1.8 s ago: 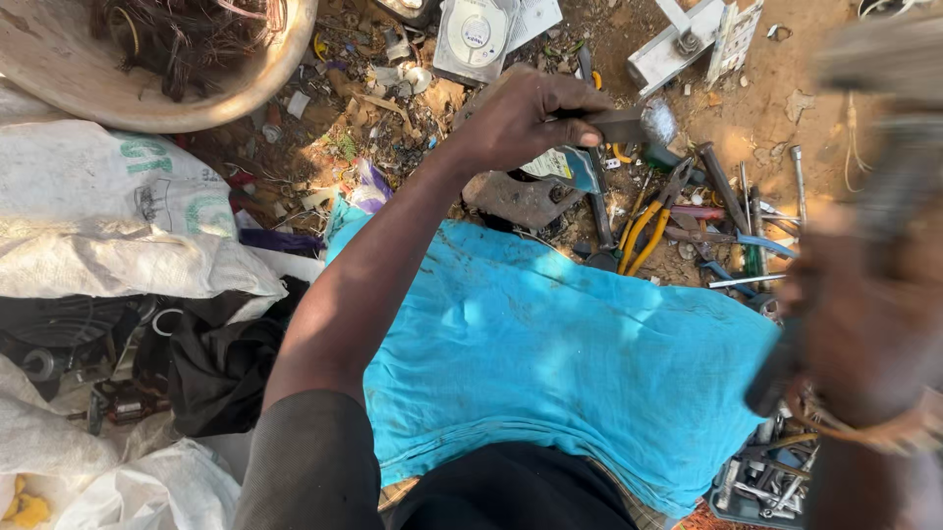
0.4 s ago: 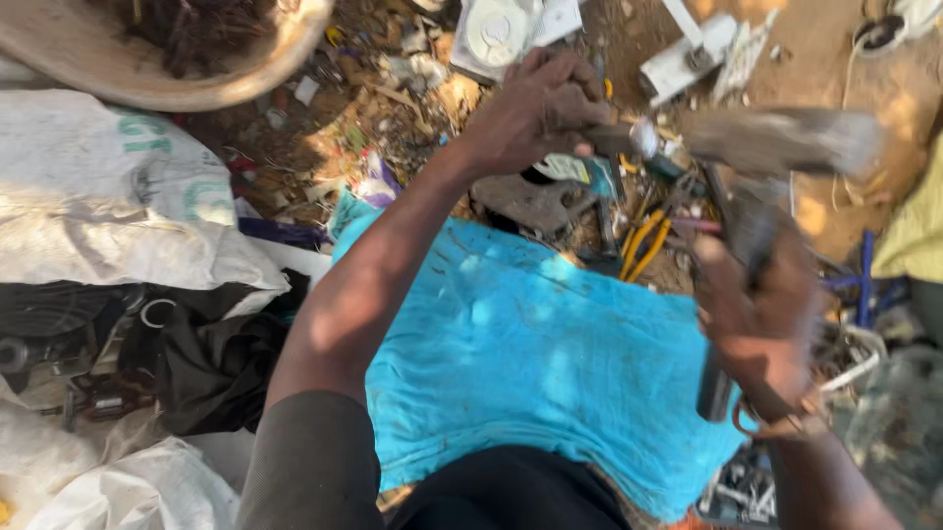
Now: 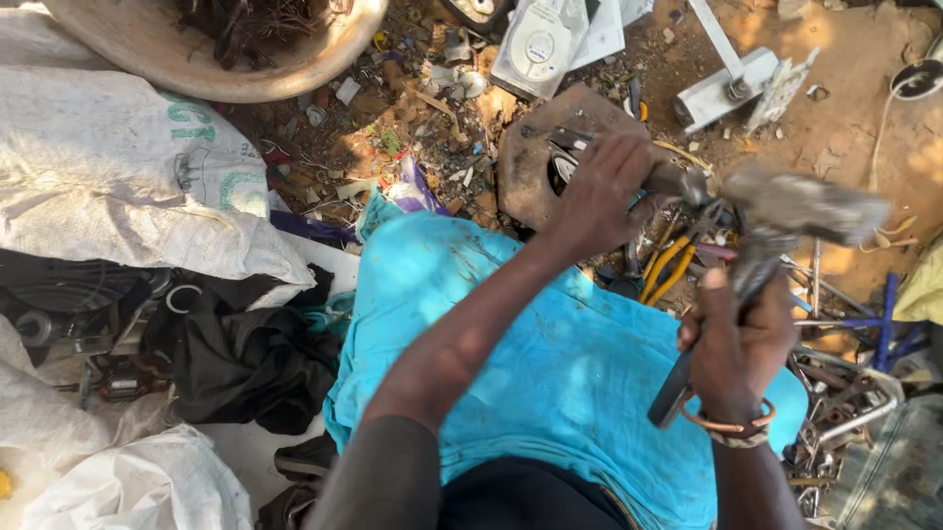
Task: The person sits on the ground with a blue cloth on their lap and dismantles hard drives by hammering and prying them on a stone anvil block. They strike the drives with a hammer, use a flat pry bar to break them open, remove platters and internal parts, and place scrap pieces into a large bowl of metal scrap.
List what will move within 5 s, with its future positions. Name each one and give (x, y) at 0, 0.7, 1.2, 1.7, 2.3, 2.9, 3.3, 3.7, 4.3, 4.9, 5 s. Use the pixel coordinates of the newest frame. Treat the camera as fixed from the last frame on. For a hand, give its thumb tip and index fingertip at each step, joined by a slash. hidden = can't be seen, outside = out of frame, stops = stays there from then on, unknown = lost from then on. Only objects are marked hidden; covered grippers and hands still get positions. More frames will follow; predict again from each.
metal-handled hammer: (754, 272) (844, 337) (747, 305) (738, 310) (821, 378) (800, 351) (810, 374) (818, 402) (824, 382) (822, 305) (757, 301)
flat steel chisel: (656, 177) (676, 190) (667, 186) (661, 184) (650, 178) (648, 176) (643, 170) (640, 165) (623, 179) (618, 173) (622, 154)
left hand: (670, 205)/(663, 158) (661, 199)/(690, 168) (652, 201)/(677, 163) (653, 197)/(671, 159) (650, 203)/(660, 154) (642, 219)/(648, 151) (619, 203)/(638, 147) (629, 194)/(641, 144) (623, 197)/(642, 139) (619, 191)/(637, 152) (619, 169)/(634, 136)
right hand: (728, 277)/(745, 262) (811, 315)/(843, 307) (729, 318)/(748, 305) (714, 327)/(726, 312) (865, 372)/(840, 348) (721, 329)/(735, 311) (867, 357)/(890, 346) (849, 357)/(874, 345) (830, 342)/(835, 331) (780, 299)/(809, 296) (727, 303)/(745, 298)

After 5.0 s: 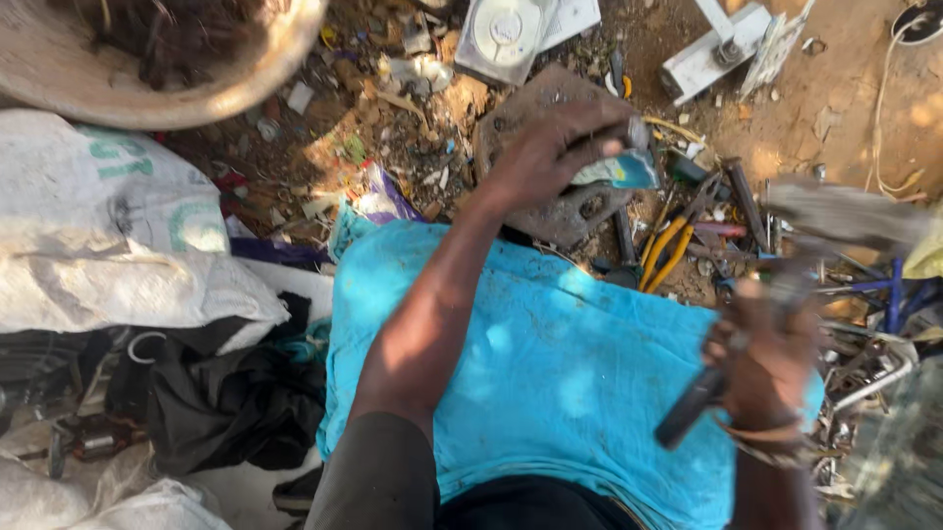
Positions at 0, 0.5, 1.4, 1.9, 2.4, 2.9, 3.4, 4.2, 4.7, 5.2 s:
metal-handled hammer: (781, 291) (600, 341) stops
flat steel chisel: (619, 137) (620, 145) (626, 137) (627, 141) (620, 125) (639, 156) (665, 119) (652, 134) (643, 144) (563, 189)
black hard drive with white label: (597, 166) (596, 169) (588, 153) (582, 149) (586, 148) (583, 157) (614, 172) (667, 141) (724, 199) (623, 256)
left hand: (617, 154)/(631, 115) (634, 166)/(644, 131) (631, 165)/(635, 123) (626, 157)/(631, 126) (641, 139)/(624, 101) (669, 191)/(666, 132) (575, 108)/(561, 86) (510, 57)/(516, 60) (457, 41)/(464, 44) (532, 84)/(514, 96)
right hand: (746, 289)/(765, 282) (615, 231)/(686, 181) (616, 172)/(636, 131) (614, 167)/(636, 129) (622, 158)/(648, 122) (614, 174)/(648, 139) (658, 160)/(662, 150) (638, 178)/(672, 158) (675, 228)/(701, 220) (608, 284)/(628, 275)

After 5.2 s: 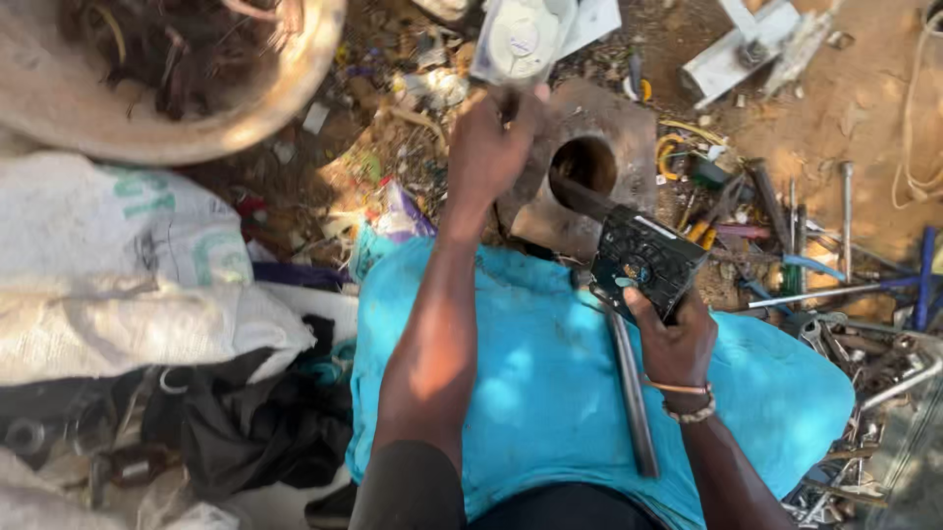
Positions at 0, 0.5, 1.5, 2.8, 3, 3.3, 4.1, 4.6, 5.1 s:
metal-handled hammer: (626, 361) (626, 361) (626, 361) (626, 361) (626, 361) (626, 361) (605, 343) (851, 378) outside
flat steel chisel: (582, 197) (556, 181) (559, 177) (819, 201) (801, 204) (769, 203) (701, 156) (701, 144) (698, 135)
black hard drive with white label: (645, 265) (612, 262) (566, 231) (618, 174) (619, 169) (622, 165) (606, 142) (609, 138) (599, 147)
left hand: (550, 95)/(530, 105) (512, 77)/(538, 107) (550, 143)/(563, 142) (587, 189)/(601, 141) (592, 184)/(601, 136) (603, 191)/(615, 122) (697, 197)/(696, 161) (695, 189)/(687, 157) (700, 182)/(705, 118)
right hand: (631, 294)/(651, 284) (647, 288)/(646, 247) (565, 255)/(646, 154) (797, 206)/(934, 180) (773, 201)/(891, 171) (743, 208)/(839, 176) (567, 316)/(596, 302) (769, 334)/(810, 298) (897, 331)/outside

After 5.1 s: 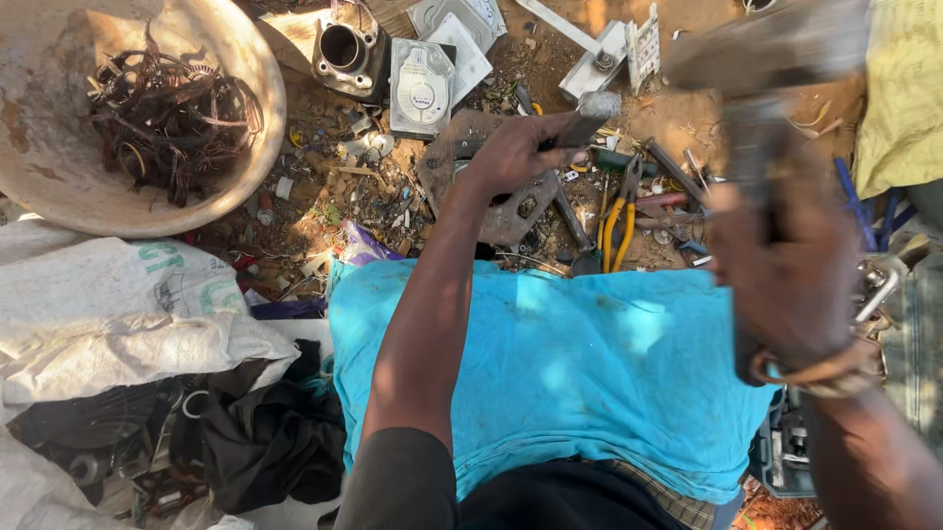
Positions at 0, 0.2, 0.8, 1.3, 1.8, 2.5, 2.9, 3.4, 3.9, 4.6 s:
metal-handled hammer: (754, 169) (866, 221) (776, 140) (802, 123) (759, 220) (605, 287) (604, 286) (602, 282) (568, 271) (573, 253)
flat steel chisel: (575, 130) (582, 132) (572, 125) (578, 118) (538, 162) (491, 304) (494, 303) (506, 192) (532, 182) (528, 145)
black hard drive with white label: (498, 156) (499, 159) (496, 159) (489, 163) (489, 269) (471, 263) (474, 262) (479, 164) (497, 158) (482, 131)
left hand: (585, 162)/(581, 117) (586, 164)/(581, 129) (584, 154)/(579, 122) (583, 144)/(570, 110) (536, 195)/(530, 192) (475, 283)/(477, 269) (463, 286)/(472, 270) (452, 192)/(469, 158) (486, 184)/(501, 145) (493, 137)/(493, 122)
right hand: (731, 220)/(771, 157) (893, 152)/(854, 174) (718, 167)/(755, 111) (723, 178)/(745, 132) (736, 236)/(748, 188) (579, 262)/(581, 258) (577, 263)/(580, 260) (572, 244)/(587, 225) (534, 208)/(545, 201) (538, 404)/(541, 358)

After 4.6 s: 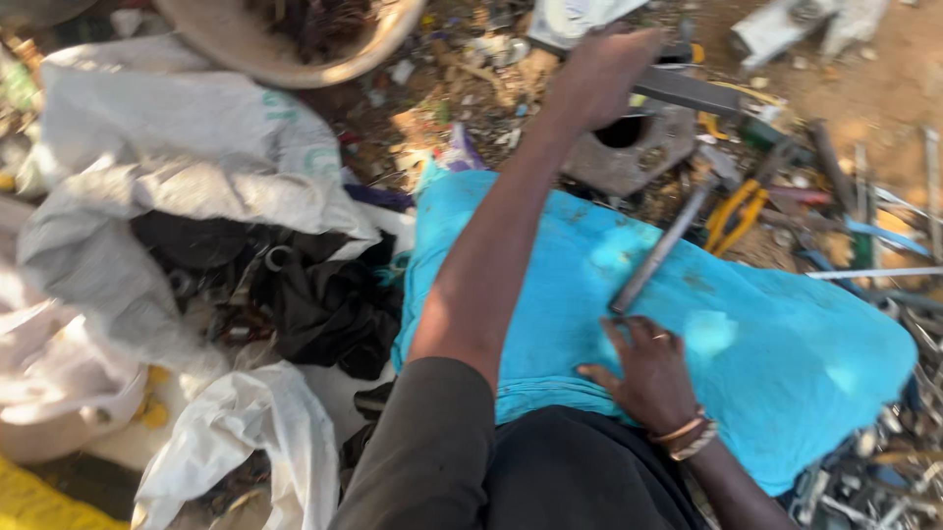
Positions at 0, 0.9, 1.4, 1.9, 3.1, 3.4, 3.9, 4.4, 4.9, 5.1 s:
flat steel chisel: (678, 90) (649, 114) (653, 118) (655, 95) (770, 172) (759, 158) (723, 142) (697, 148) (693, 136) (696, 132)
black hard drive with white label: (634, 59) (635, 78) (637, 74) (634, 59) (615, 145) (610, 133) (606, 133) stops
left hand: (640, 71)/(648, 51) (603, 97)/(632, 76) (592, 106)/(618, 81) (595, 84)/(617, 67) (602, 157)/(643, 126) (626, 155)/(662, 123) (669, 189)/(673, 130) (686, 177)/(687, 146) (691, 166)/(677, 149) (694, 162)/(683, 141)
right hand: (590, 364)/(607, 322) (569, 237)/(588, 219) (681, 231)/(707, 228) (840, 334)/(825, 313) (777, 174)/(826, 146) (759, 166)/(801, 130) (726, 159)/(751, 113) (708, 173)/(744, 124) (687, 302)/(683, 306) (663, 302)/(677, 316)

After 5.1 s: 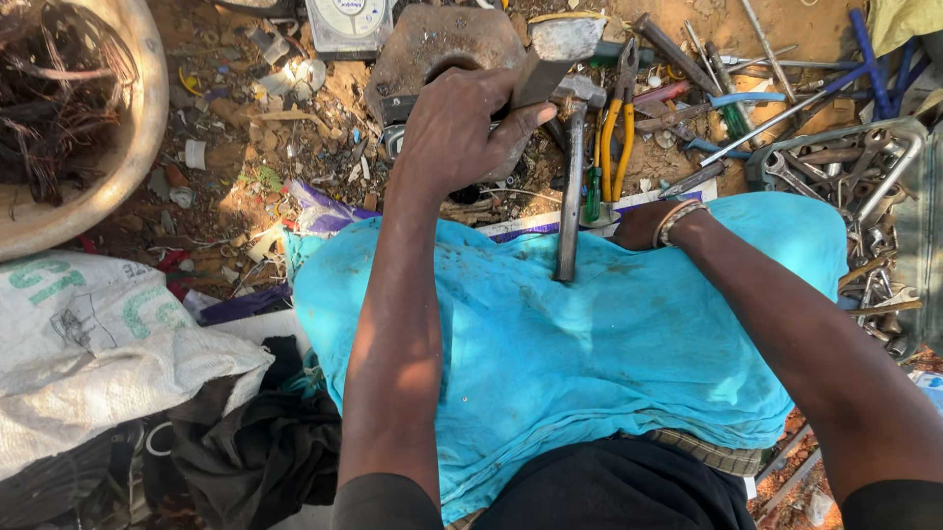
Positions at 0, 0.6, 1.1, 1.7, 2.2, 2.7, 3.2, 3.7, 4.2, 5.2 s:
metal-handled hammer: (573, 174) (573, 174) (573, 174) (573, 174) (573, 174) (568, 173) (653, 143) (708, 140) (738, 149) (732, 132)
flat steel chisel: (539, 79) (530, 88) (507, 88) (528, 92) (526, 81) (524, 65) (524, 58) (543, 76) (544, 90) (532, 84)
left hand: (554, 112)/(532, 94) (549, 118)/(521, 94) (536, 121)/(500, 96) (547, 120)/(520, 90) (548, 114)/(520, 77) (532, 105)/(517, 69) (537, 103)/(498, 88) (548, 122)/(534, 86) (553, 136)/(539, 102) (549, 116)/(519, 93)
right hand: (590, 247)/(607, 250) (625, 161)/(637, 161) (603, 211)/(634, 191) (590, 244)/(611, 238) (601, 164)/(613, 166) (536, 212)/(571, 176) (610, 211)/(636, 161) (688, 212)/(687, 117) (715, 208)/(713, 142) (720, 194)/(723, 176)

